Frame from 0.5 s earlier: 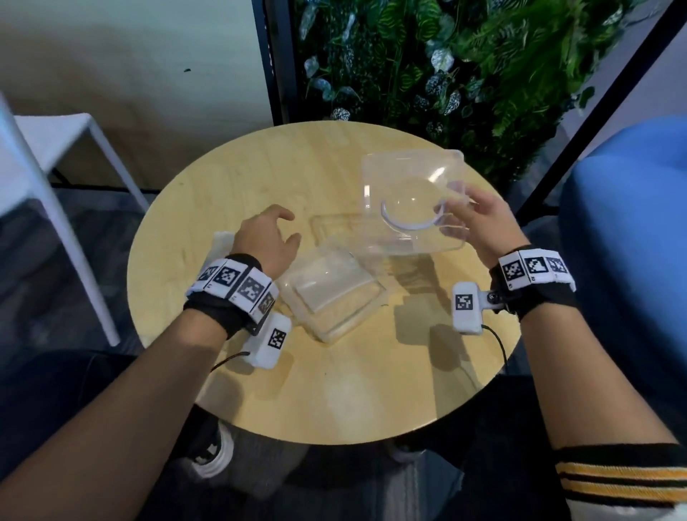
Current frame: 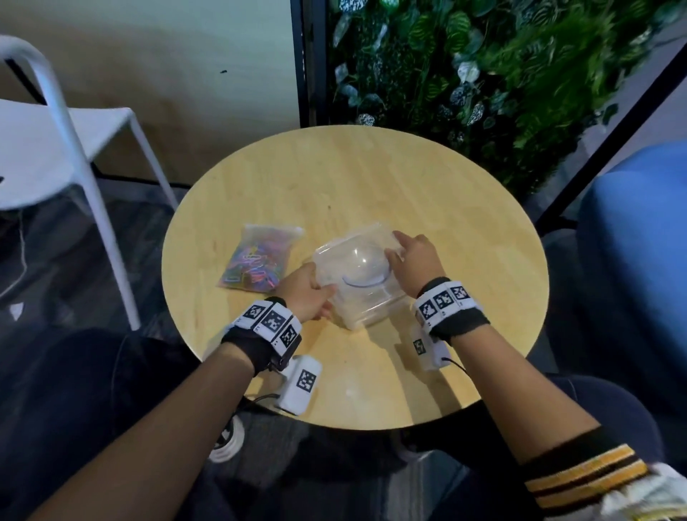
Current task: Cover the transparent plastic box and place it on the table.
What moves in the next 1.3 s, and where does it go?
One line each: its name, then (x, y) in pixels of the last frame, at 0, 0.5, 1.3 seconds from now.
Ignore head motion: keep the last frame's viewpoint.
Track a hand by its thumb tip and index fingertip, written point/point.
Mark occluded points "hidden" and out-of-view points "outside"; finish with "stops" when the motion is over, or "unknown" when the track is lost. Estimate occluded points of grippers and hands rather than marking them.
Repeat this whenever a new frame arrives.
transparent plastic lid with round dome: (361, 265) (380, 278) (380, 279)
transparent plastic box: (363, 286) (381, 293) (380, 294)
left hand: (335, 286)/(330, 275) (343, 280)/(332, 263) (343, 275)/(338, 275)
right hand: (389, 249)/(395, 232) (429, 277)/(427, 270) (428, 277)/(435, 284)

